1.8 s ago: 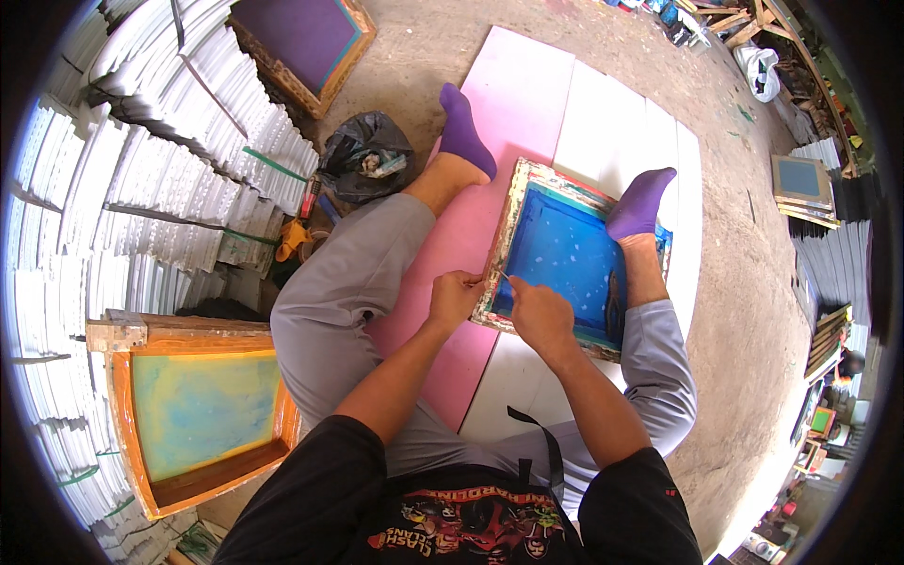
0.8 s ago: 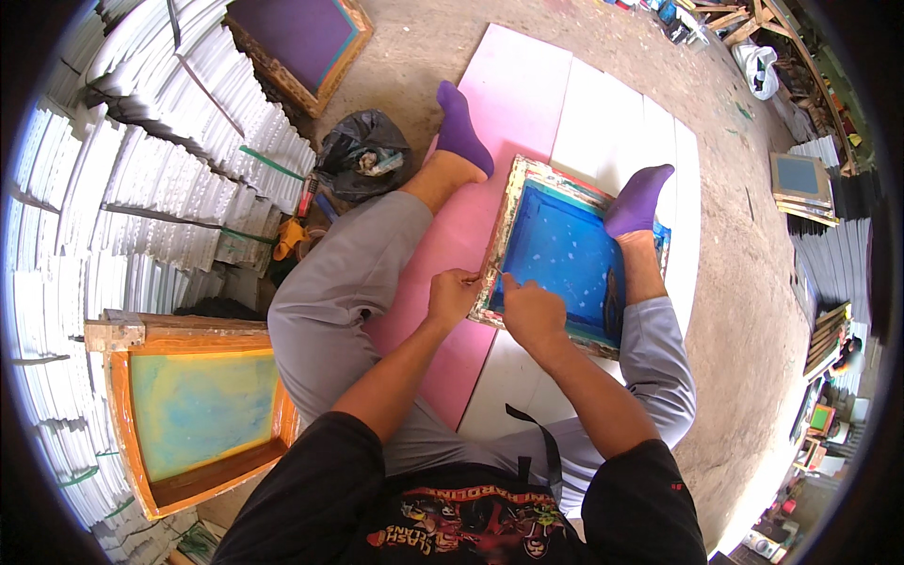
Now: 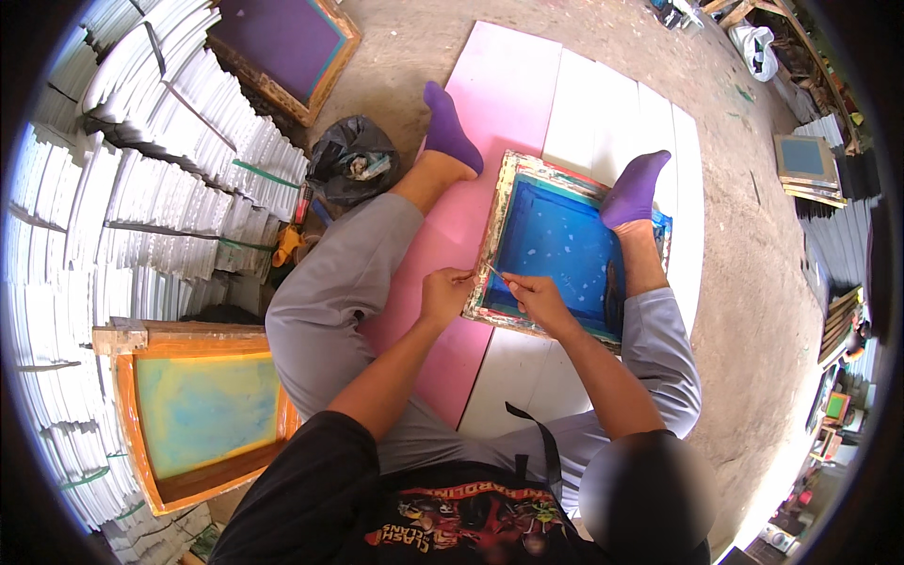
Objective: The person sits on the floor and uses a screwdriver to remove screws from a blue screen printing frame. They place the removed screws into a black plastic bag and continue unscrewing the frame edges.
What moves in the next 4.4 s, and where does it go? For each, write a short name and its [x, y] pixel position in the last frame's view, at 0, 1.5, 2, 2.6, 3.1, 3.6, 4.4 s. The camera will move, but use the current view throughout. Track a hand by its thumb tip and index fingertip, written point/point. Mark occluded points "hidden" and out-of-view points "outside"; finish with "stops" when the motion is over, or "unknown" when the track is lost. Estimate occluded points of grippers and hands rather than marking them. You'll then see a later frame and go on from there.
right hand: [510, 287]/[503, 274] [515, 282]/[510, 271] [510, 292]/[506, 279] [510, 292]/[504, 274] [507, 283]/[504, 269] [510, 282]/[503, 272] [514, 263]/[503, 258]

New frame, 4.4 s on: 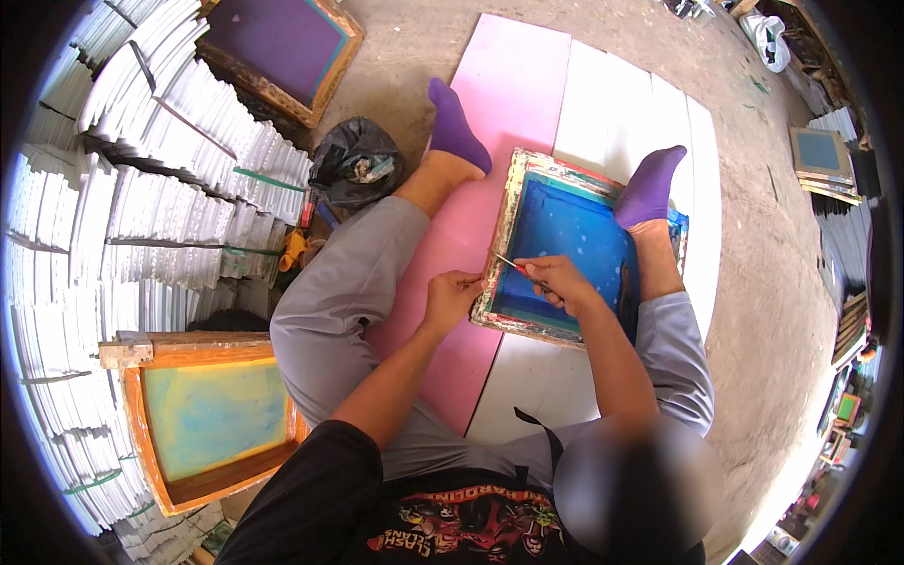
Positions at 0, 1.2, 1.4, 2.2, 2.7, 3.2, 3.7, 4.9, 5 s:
right hand: [528, 265]/[517, 259] [521, 285]/[517, 272] [527, 284]/[523, 273] [528, 280]/[520, 265] [528, 273]/[522, 262] stops

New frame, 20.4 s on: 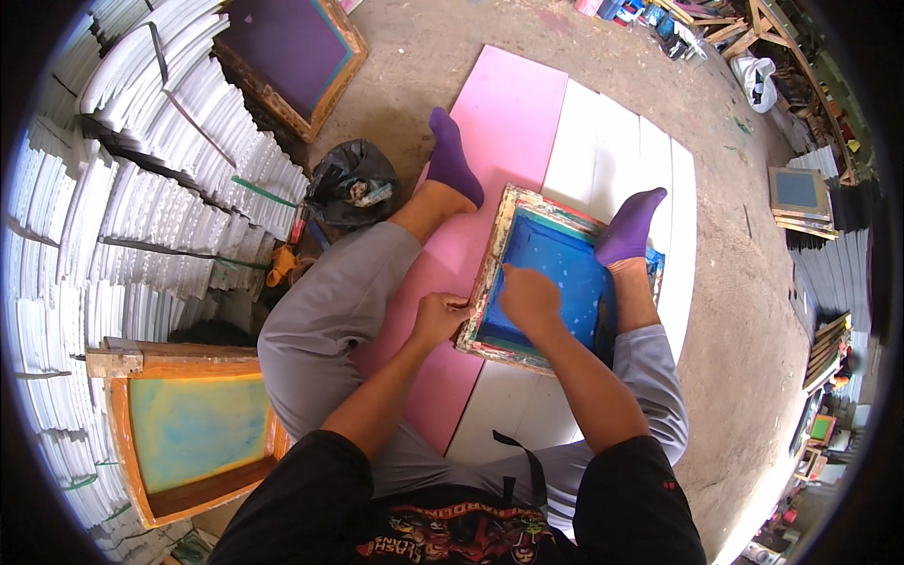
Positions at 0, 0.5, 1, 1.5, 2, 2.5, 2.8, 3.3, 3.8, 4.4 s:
right hand: [511, 281]/[509, 274] [517, 279]/[513, 273] [522, 275]/[512, 273] [522, 271]/[518, 261] [520, 275]/[517, 262] [518, 274]/[515, 261] [517, 271]/[514, 259] [526, 265]/[522, 257] [526, 272]/[520, 260] [524, 274]/[519, 261]

